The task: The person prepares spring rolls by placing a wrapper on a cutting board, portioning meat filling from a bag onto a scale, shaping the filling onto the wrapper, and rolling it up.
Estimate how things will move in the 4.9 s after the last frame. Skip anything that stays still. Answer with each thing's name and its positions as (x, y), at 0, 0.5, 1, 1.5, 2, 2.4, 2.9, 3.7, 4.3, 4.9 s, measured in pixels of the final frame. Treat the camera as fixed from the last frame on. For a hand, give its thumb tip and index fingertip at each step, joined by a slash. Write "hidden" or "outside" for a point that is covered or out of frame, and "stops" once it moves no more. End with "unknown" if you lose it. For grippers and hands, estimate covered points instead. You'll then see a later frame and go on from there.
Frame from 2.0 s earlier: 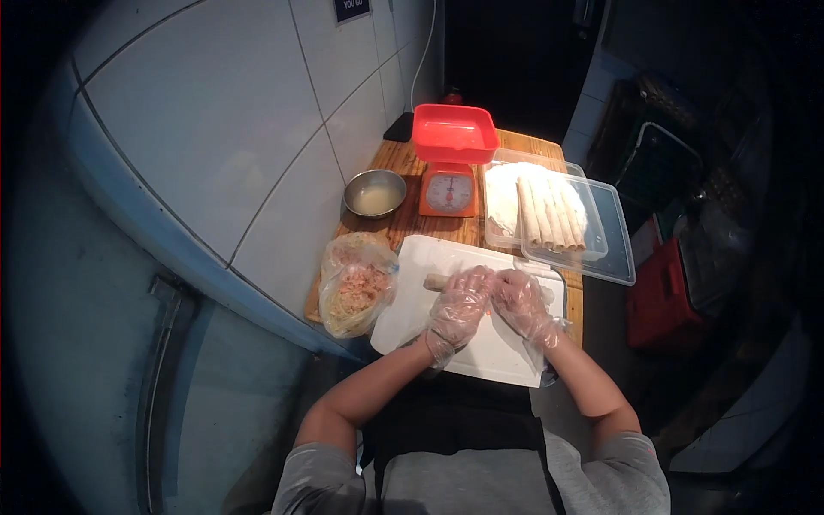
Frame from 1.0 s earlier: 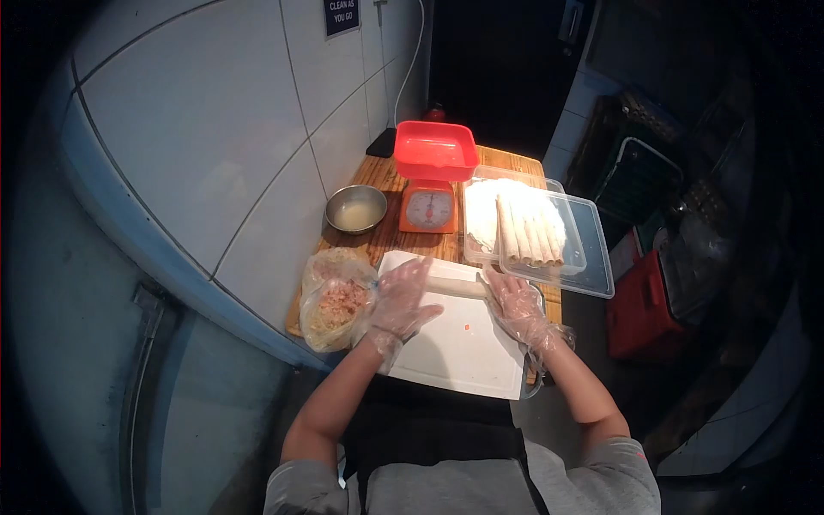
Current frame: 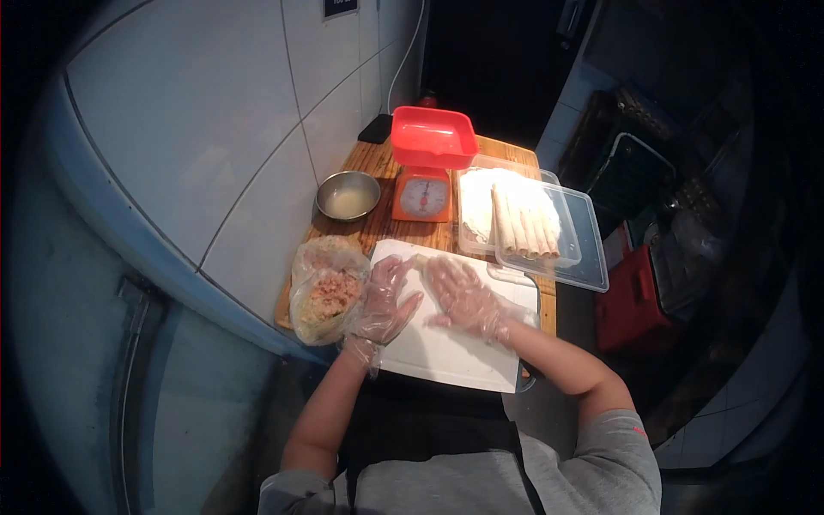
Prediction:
spring roll: (451, 287) (458, 285) (471, 253) (482, 274) (481, 277) (481, 287) (477, 266) (494, 261) (492, 266) (498, 308)
left hand: (413, 297)/(413, 264) (459, 311)/(470, 269) (479, 240)/(492, 217) (517, 277)/(528, 252) (512, 276)/(525, 246) (520, 290)/(516, 241) (508, 278)/(499, 227) (519, 310)/(510, 230) (511, 281)/(510, 227) (473, 267)/(476, 246)
right hand: (428, 323)/(432, 270) (474, 305)/(473, 292) (492, 278)/(484, 258) (482, 280)/(478, 238) (495, 272)/(495, 257) (479, 301)/(479, 273) (498, 306)/(491, 263) (488, 303)/(480, 271) (507, 299)/(496, 253) (477, 291)/(467, 283)

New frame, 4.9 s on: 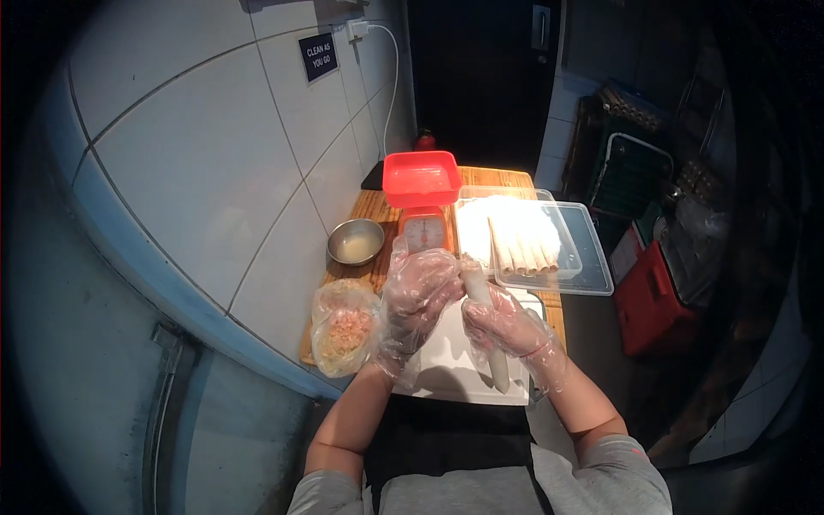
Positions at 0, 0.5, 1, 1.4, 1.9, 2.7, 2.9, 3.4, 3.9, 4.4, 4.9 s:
spring roll: (487, 322) (495, 332) (491, 328) (494, 332) (495, 338) (498, 345) (495, 343) (488, 327) (469, 342) (467, 327) (461, 327)
left hand: (457, 288)/(456, 270) (468, 308)/(462, 284) (463, 299)/(462, 285) (466, 299)/(461, 282) (475, 312)/(476, 295) (481, 329)/(484, 307) (479, 326)/(479, 303) (484, 388)/(486, 352) (468, 366)/(469, 327) (492, 339)/(496, 321) (451, 343)/(458, 326)
right hand: (464, 309)/(456, 304) (471, 324)/(455, 321) (459, 315)/(451, 287) (460, 322)/(456, 300) (498, 321)/(478, 343) (485, 317)/(473, 349) (464, 308)/(469, 342) (484, 312)/(479, 302) (541, 334)/(545, 324) (499, 339)/(495, 327) (468, 335)/(474, 330)

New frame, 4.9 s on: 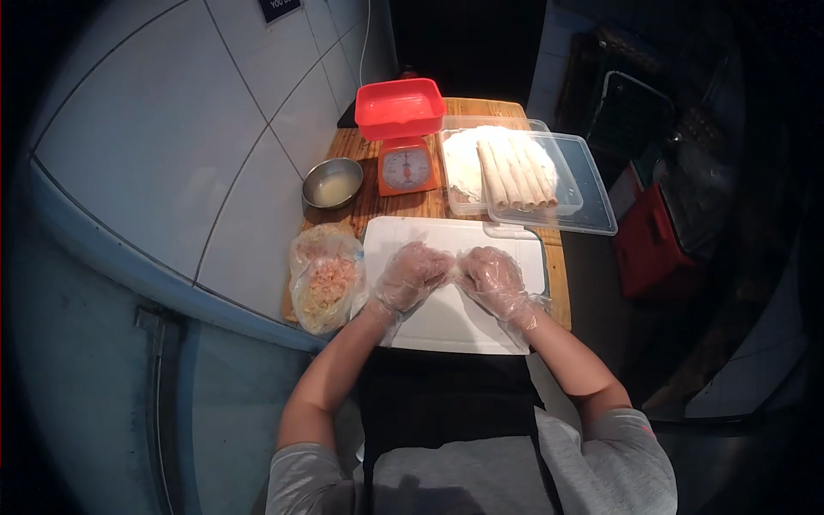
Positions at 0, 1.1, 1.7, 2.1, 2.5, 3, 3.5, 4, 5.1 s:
spring roll: (453, 269) (564, 166) (547, 168) (542, 170) (553, 166) (553, 166) (553, 166) (627, 203) (625, 245)
clear plastic lid with spring rolls: (545, 182) (545, 182) (545, 182) (545, 182) (545, 182) (545, 182) (548, 182) (612, 227) (607, 269)
left hand: (442, 286)/(449, 268) (402, 288)/(402, 277) (403, 288)/(404, 275) (403, 289)/(405, 278) (406, 291)/(407, 282) (413, 295)/(415, 287) (415, 295)/(418, 285) (466, 222)/(475, 216) (497, 109)/(491, 116)
right hand: (461, 278)/(468, 272) (555, 154)/(551, 151) (542, 155)/(543, 157) (533, 146)/(549, 140) (575, 180)/(584, 170) (584, 213)/(578, 212) (558, 217)/(557, 191) (641, 294)/(635, 248) (636, 330)/(631, 285)

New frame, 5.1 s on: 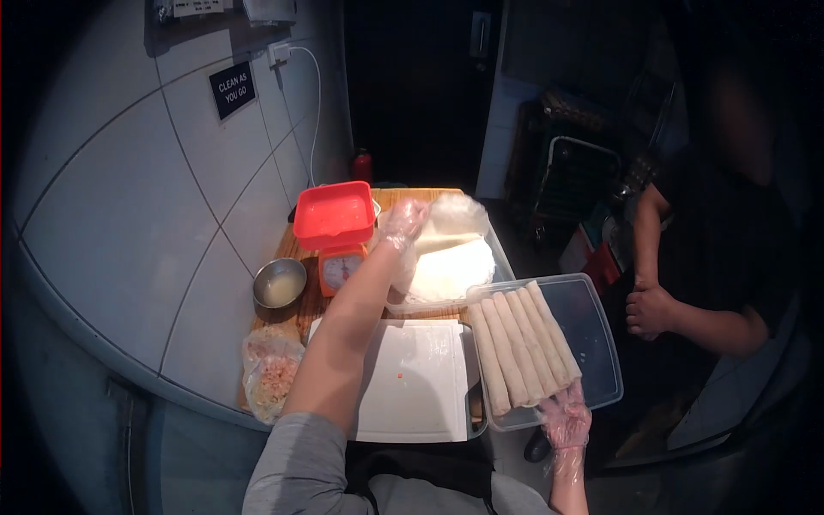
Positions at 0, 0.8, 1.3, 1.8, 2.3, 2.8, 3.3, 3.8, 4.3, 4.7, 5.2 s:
spring roll: (555, 330) (479, 257) stops
clear plastic lid with spring rolls: (545, 350) (477, 270) stops
thin round spring roll wrapper: (444, 229) (386, 392) (391, 398) (387, 391) (392, 344) (395, 379) (392, 372) (388, 380) (384, 373) stops
left hand: (428, 208)/(424, 215) (352, 347)/(351, 347) (396, 336)/(403, 336) (363, 347)/(362, 334) (340, 323)/(337, 286) (341, 407)/(348, 392) (415, 382)/(394, 348) (348, 382)/(330, 354) (242, 369)/(240, 369) (253, 380)/(247, 368) (260, 398)/(251, 381)
right hand: (572, 407)/(568, 363) (486, 304)/(480, 297) (474, 325)/(439, 333) (443, 364)/(446, 333) (451, 332)/(454, 304) (457, 404)/(452, 394) (401, 383)/(405, 351) (425, 371)/(434, 342) (278, 372)/(258, 364) (288, 395)/(265, 371) (281, 394)/(271, 383)

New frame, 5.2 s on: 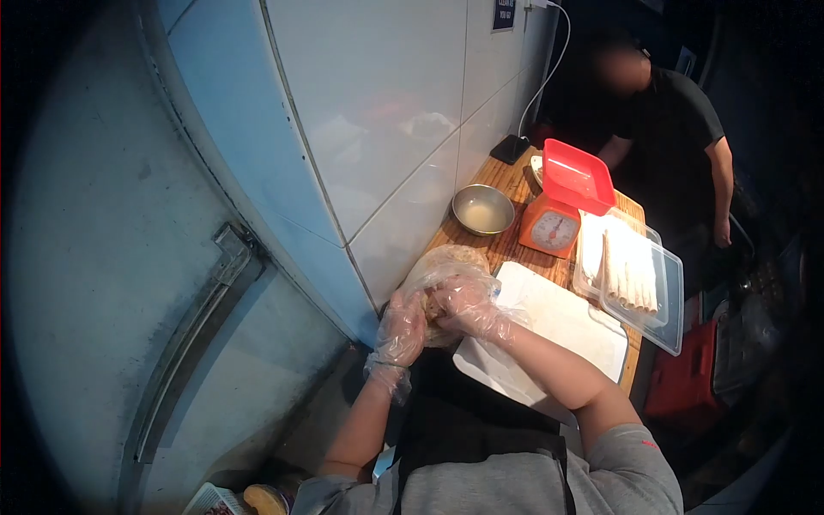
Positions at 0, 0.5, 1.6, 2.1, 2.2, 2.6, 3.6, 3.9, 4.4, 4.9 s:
plastic bag of meat filling: (439, 294) (445, 293) (452, 296) (454, 292) (454, 295) (473, 297) (466, 297) stops
portion of meat filling: hidden hidden hidden hidden hidden hidden (530, 269) (586, 160) (575, 172) (578, 173)
left hand: (421, 314)/(419, 292) (418, 317)/(420, 293) (430, 321)/(426, 293) (438, 324)/(430, 295) (434, 321)/(424, 294) (463, 301)/(453, 271) (486, 297)/(472, 266) (504, 327)/(483, 281) (501, 325)/(487, 287) (501, 323)/(489, 288)
right hand: (442, 319)/(436, 303) (429, 314)/(426, 299) (471, 296)/(463, 287) (447, 305)/(445, 298) (456, 299)/(455, 294) (515, 260)/(487, 255) (528, 237)/(517, 234) (577, 145)/(567, 135) (566, 175)/(562, 158) (588, 150)/(579, 143)

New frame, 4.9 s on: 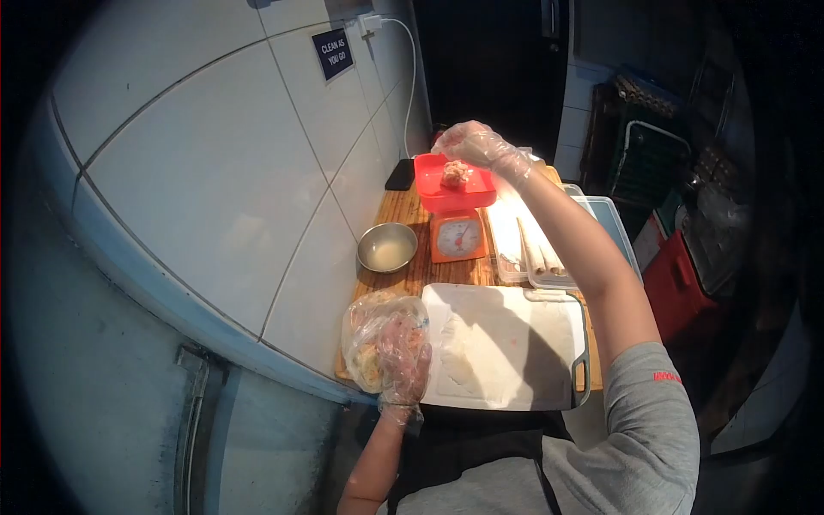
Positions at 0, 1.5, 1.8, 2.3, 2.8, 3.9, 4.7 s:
left hand: (430, 348)/(407, 320) (387, 355)/(370, 339) stops
right hand: (448, 151)/(440, 148) (406, 337)/(401, 333) (418, 184)/(414, 184) (456, 161)/(452, 156) (448, 137)/(447, 135) (402, 338)/(396, 338) (395, 310)/(386, 306)

